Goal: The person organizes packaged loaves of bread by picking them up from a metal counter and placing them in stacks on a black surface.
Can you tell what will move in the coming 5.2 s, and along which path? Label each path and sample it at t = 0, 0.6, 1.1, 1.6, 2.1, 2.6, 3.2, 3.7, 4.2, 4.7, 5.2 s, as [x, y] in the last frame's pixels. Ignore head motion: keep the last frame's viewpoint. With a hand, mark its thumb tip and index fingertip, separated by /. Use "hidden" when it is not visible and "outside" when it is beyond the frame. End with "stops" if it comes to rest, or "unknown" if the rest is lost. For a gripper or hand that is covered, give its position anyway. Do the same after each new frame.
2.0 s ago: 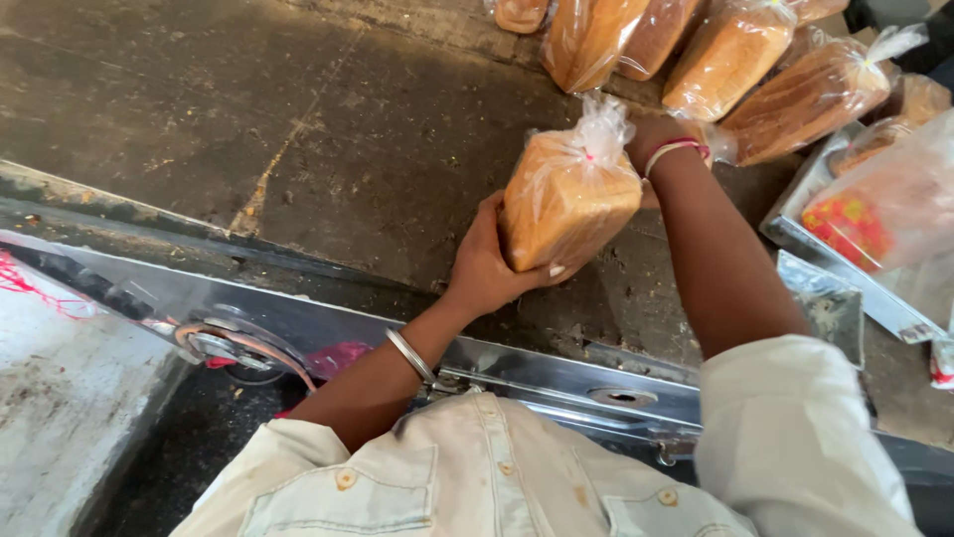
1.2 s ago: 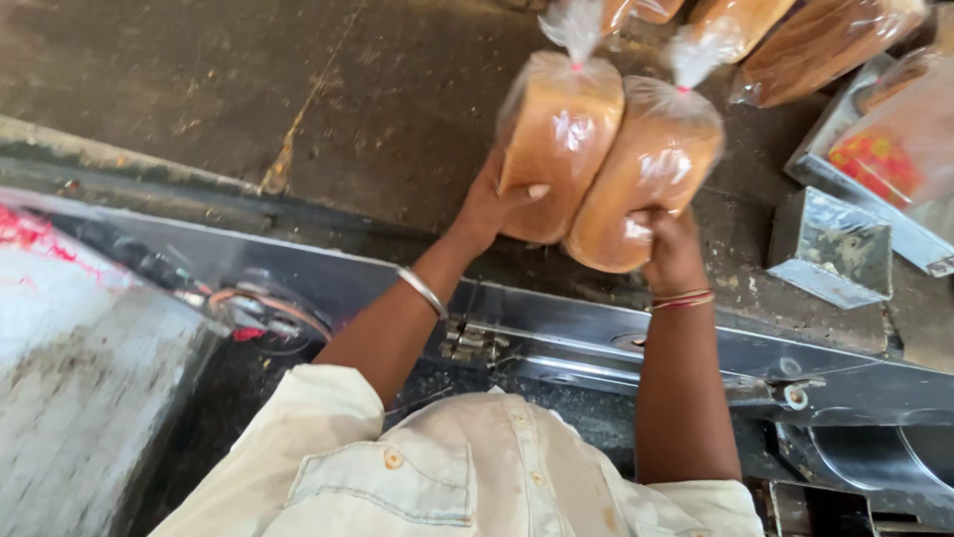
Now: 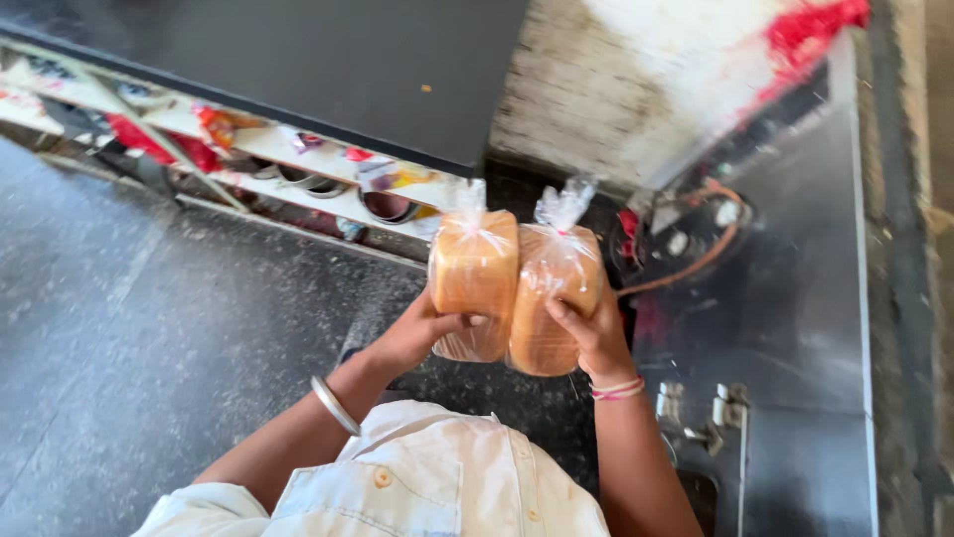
bagged bread loaf: [474, 283] [249, 209] [166, 115] [95, 47] outside [83, 20] [111, 44] [106, 41] [88, 24] [92, 17] [92, 17]
bagged bread loaf: [555, 298] [234, 171] [129, 45] outside outside outside outside outside stops
left hand: [467, 320]/[478, 279] [203, 237]/[194, 184] [110, 121]/[71, 69] [35, 30]/outside outside outside [9, 22]/outside [5, 11]/outside outside [49, 48]/[62, 50] [278, 170]/[322, 147]
right hand: [556, 300]/[566, 249] [240, 226]/[259, 129] [139, 103]/outside [99, 36]/outside outside outside outside outside outside [178, 37]/[195, 40] [346, 173]/[339, 143]

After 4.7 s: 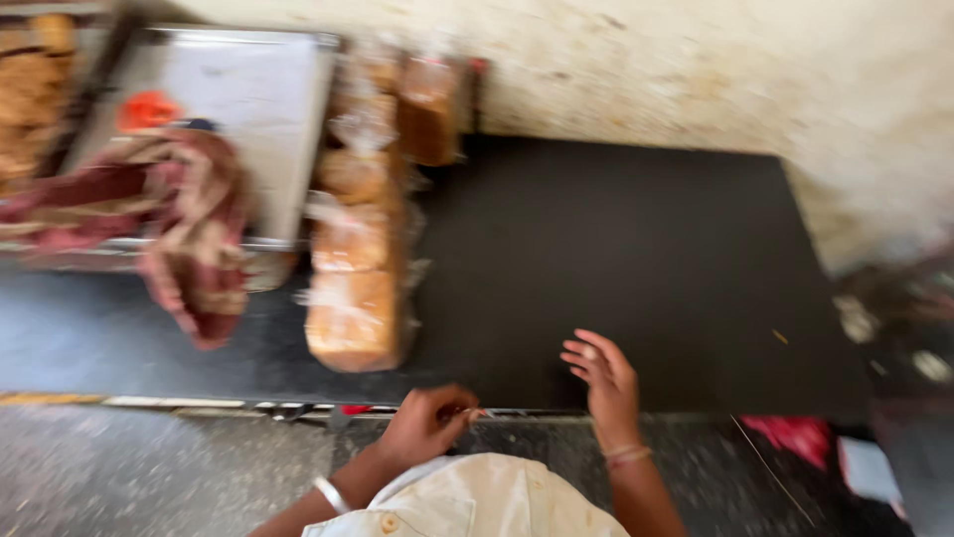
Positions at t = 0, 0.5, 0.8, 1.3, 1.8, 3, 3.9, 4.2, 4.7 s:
left hand: [474, 416]/[470, 406] [892, 522]/[921, 475] outside/[950, 486] outside outside outside outside outside outside
right hand: [589, 350]/[578, 336] outside/[923, 460] outside outside outside outside outside outside outside

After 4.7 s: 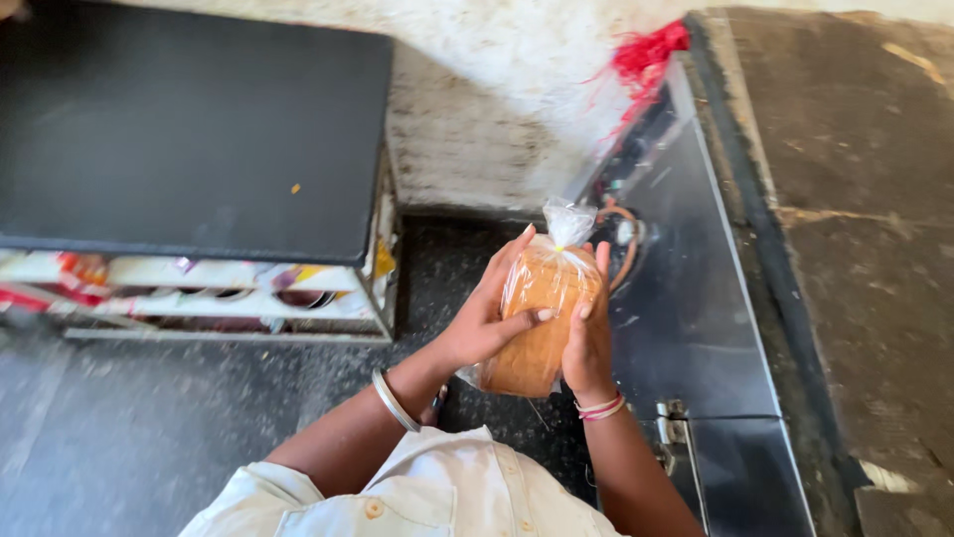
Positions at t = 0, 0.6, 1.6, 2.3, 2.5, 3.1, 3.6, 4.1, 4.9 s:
bagged bread loaf: [540, 316] [358, 328] [60, 130] [37, 78] [36, 32] outside outside outside hidden
left hand: [544, 316]/[530, 232] [324, 304]/[315, 255] outside outside outside outside outside [130, 250]/[180, 233] [476, 330]/[494, 333]
right hand: [584, 304]/[606, 246] [357, 291]/[371, 243] [9, 198]/[69, 145] [17, 122]/[40, 86] outside/[26, 22] outside outside/[52, 94] [169, 265]/[208, 235] [500, 387]/[513, 369]

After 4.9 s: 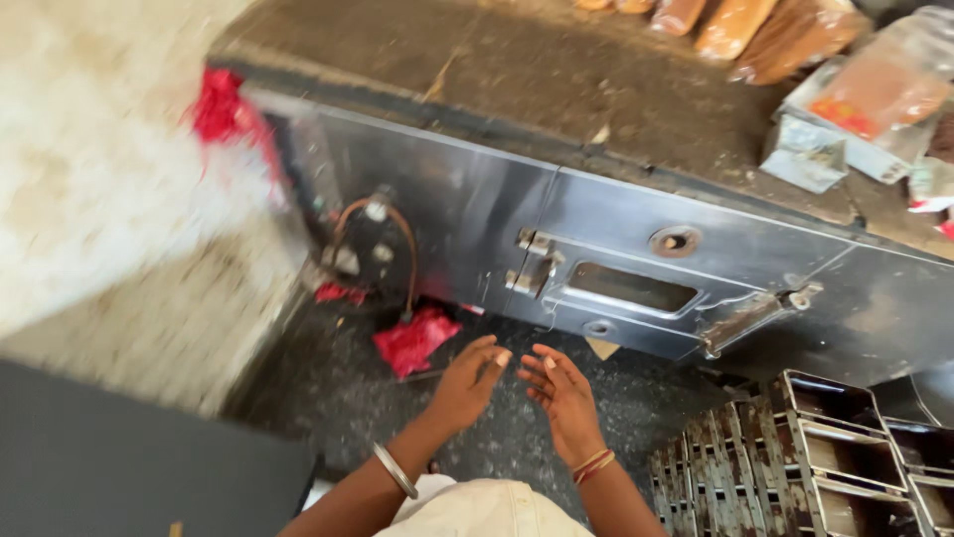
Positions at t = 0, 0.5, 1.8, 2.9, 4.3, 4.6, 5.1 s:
bagged bread loaf: [797, 37] [797, 37] [870, 7] [624, 102] [392, 411] outside outside
left hand: [503, 362]/[503, 352] [595, 233]/[605, 213] [684, 58]/[659, 41] [637, 145]/[624, 101] [421, 421]/[320, 440] outside outside
right hand: [552, 359]/[536, 348] [597, 256]/[585, 246] [857, 3]/outside [646, 92]/[635, 86] [429, 427]/[382, 415] outside outside

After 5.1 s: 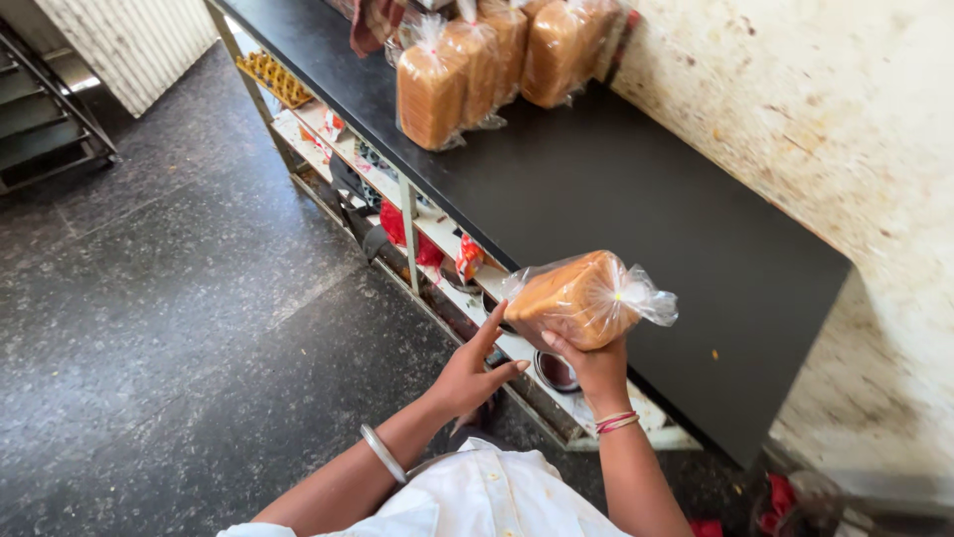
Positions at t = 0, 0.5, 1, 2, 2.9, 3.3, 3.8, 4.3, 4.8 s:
bagged bread loaf: [574, 300] [543, 101] [512, 33] [540, 29] hidden hidden hidden hidden hidden
left hand: [526, 367]/[502, 298] [507, 220]/[492, 174] [462, 157]/[463, 131] [600, 300]/[656, 292] outside outside outside unknown
right hand: [545, 336]/[568, 300] [530, 170]/[570, 139] [511, 96]/[537, 79] [616, 363]/[621, 358] outside outside unknown

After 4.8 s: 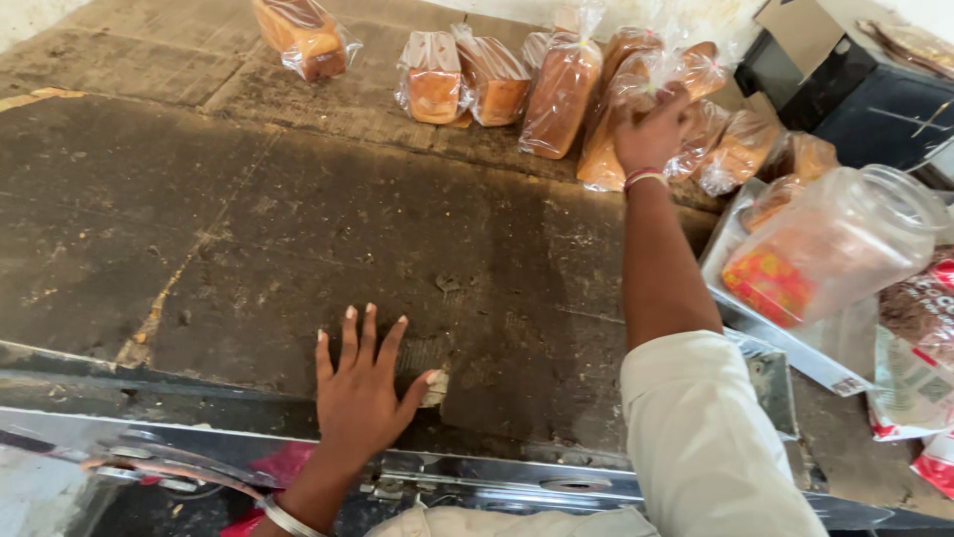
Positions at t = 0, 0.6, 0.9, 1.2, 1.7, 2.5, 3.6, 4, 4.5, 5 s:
bagged bread loaf: [620, 134] [432, 207] [407, 289] [440, 280] [450, 278] [396, 338] outside outside hidden hidden
bagged bread loaf: [560, 97] [560, 97] [560, 97] [560, 97] [576, 98] [475, 316] outside outside hidden hidden
left hand: [429, 372]/[398, 318] [456, 367]/[405, 288] [466, 352]/[383, 276] [466, 350]/[379, 273] [469, 349]/[391, 270] [412, 391]/[371, 287] outside/[149, 527] outside unknown
right hand: [626, 108]/[674, 78] [546, 165]/[535, 172] [457, 237]/[444, 213] [583, 104]/[581, 85] [602, 46]/[648, 13] [519, 210]/[521, 186] outside/[353, 471] outside unknown

